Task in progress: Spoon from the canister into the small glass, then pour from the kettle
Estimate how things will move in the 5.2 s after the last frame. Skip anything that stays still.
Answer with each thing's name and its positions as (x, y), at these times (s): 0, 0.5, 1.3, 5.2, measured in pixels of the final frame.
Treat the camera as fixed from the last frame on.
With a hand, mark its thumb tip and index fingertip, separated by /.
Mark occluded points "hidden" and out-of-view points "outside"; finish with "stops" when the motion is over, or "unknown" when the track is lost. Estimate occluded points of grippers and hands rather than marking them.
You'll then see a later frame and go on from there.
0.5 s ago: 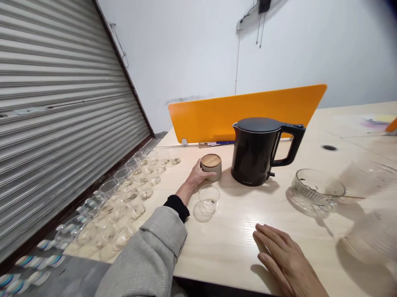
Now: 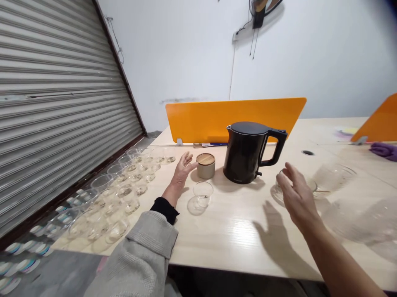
black electric kettle: (246, 153) (246, 153) (246, 154) (249, 209)
left hand: (198, 162)/(189, 150) (181, 180)/(181, 175) (187, 197)/(186, 185) unknown
right hand: (278, 173)/(284, 162) (271, 146)/(273, 147) (273, 139)/(272, 147) (240, 153)/(258, 166)

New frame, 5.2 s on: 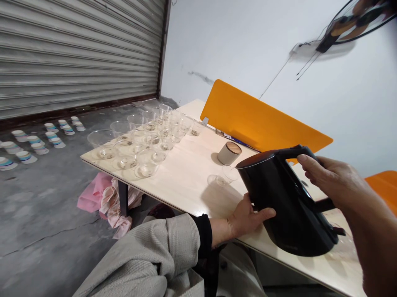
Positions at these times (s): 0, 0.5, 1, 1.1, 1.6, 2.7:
black electric kettle: (287, 201) (287, 202) (288, 194) (285, 184) (278, 166) (276, 163)
right hand: (301, 158)/(306, 174) (304, 163)/(305, 174) (344, 183)/(340, 191) (343, 177)/(338, 190) (329, 162)/(316, 171) (324, 171)/(319, 165)

